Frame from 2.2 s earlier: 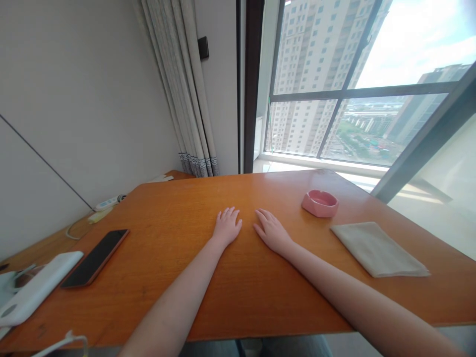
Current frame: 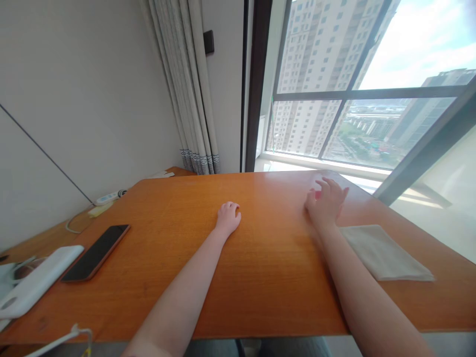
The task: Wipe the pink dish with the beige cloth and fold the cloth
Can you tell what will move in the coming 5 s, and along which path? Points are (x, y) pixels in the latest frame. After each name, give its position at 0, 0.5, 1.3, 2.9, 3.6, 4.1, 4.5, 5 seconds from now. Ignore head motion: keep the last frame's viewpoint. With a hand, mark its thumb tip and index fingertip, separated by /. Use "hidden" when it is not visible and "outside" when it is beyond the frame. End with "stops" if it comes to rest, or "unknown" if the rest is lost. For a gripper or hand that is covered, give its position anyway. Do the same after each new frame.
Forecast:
pink faceted dish: (318, 197) (325, 200) (259, 206) (171, 207) stops
beige cloth: (383, 253) (383, 253) (383, 253) (235, 245) (149, 252) (140, 253) stops
left hand: (239, 213)/(239, 208) (239, 213)/(240, 208) (258, 223)/(258, 216) (239, 251)/(242, 234) (140, 254)/(150, 246) (240, 213)/(243, 210) (248, 212)/(251, 212) (249, 211)/(251, 212)
right hand: (313, 192)/(315, 182) (309, 201)/(314, 206) (254, 218)/(255, 216) unknown

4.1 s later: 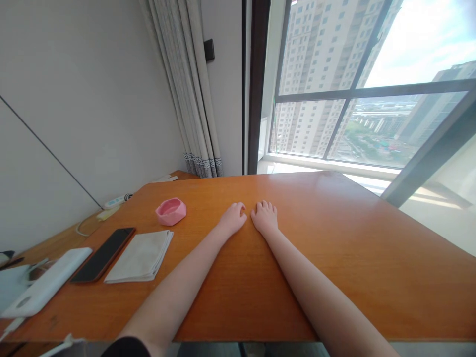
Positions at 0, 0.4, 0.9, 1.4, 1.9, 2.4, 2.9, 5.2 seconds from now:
pink faceted dish: (171, 211) (171, 211) (171, 211) (171, 211) (171, 211) (201, 196) (249, 213) (248, 219)
beige cloth: (141, 256) (141, 256) (141, 256) (141, 256) (141, 256) (141, 256) (141, 256) (263, 187)
left hand: (241, 215)/(244, 212) (249, 214)/(252, 214) (250, 213)/(252, 214) (250, 214)/(253, 214) (184, 205)/(174, 195) (206, 207)/(203, 207) (251, 231)/(250, 229) (235, 196)/(233, 196)
right hand: (253, 209)/(256, 206) (252, 212)/(246, 209) (252, 212)/(246, 210) (252, 212)/(246, 211) (252, 213)/(245, 209) (254, 203)/(249, 202) (252, 202)/(247, 203) (267, 190)/(263, 185)

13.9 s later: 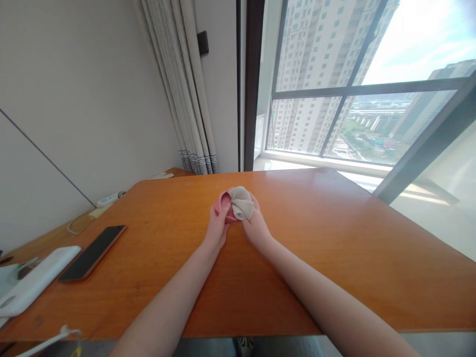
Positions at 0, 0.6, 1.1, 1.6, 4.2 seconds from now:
pink faceted dish: (229, 204) (228, 208) (241, 221) (219, 198) (235, 205)
beige cloth: (242, 203) (240, 204) (248, 203) (231, 212) (254, 201)
left hand: (231, 204)/(228, 199) (223, 200)/(227, 194) (232, 203)/(238, 203) (219, 201)/(219, 197) (231, 203)/(227, 202)
right hand: (239, 213)/(236, 198) (237, 216)/(233, 201) (250, 207)/(244, 198) (232, 219)/(231, 204) (248, 204)/(246, 199)

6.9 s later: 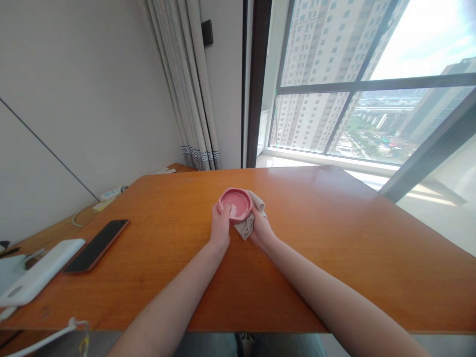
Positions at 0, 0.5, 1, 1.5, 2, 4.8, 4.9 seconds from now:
pink faceted dish: (236, 204) (235, 207) (236, 207) (247, 212) (247, 208) (317, 200) (318, 199)
beige cloth: (251, 215) (254, 207) (255, 207) (262, 197) (265, 199) (244, 229) (245, 230)
left hand: (230, 203)/(226, 202) (227, 202)/(229, 198) (225, 201)/(230, 199) (239, 203)/(243, 202) (239, 205)/(240, 203) (251, 234)/(260, 229) (249, 229)/(256, 227)
right hand: (250, 201)/(246, 197) (251, 199)/(248, 197) (251, 199)/(248, 197) (256, 195)/(249, 192) (253, 196)/(249, 195) (331, 193)/(323, 196) (336, 192)/(333, 193)

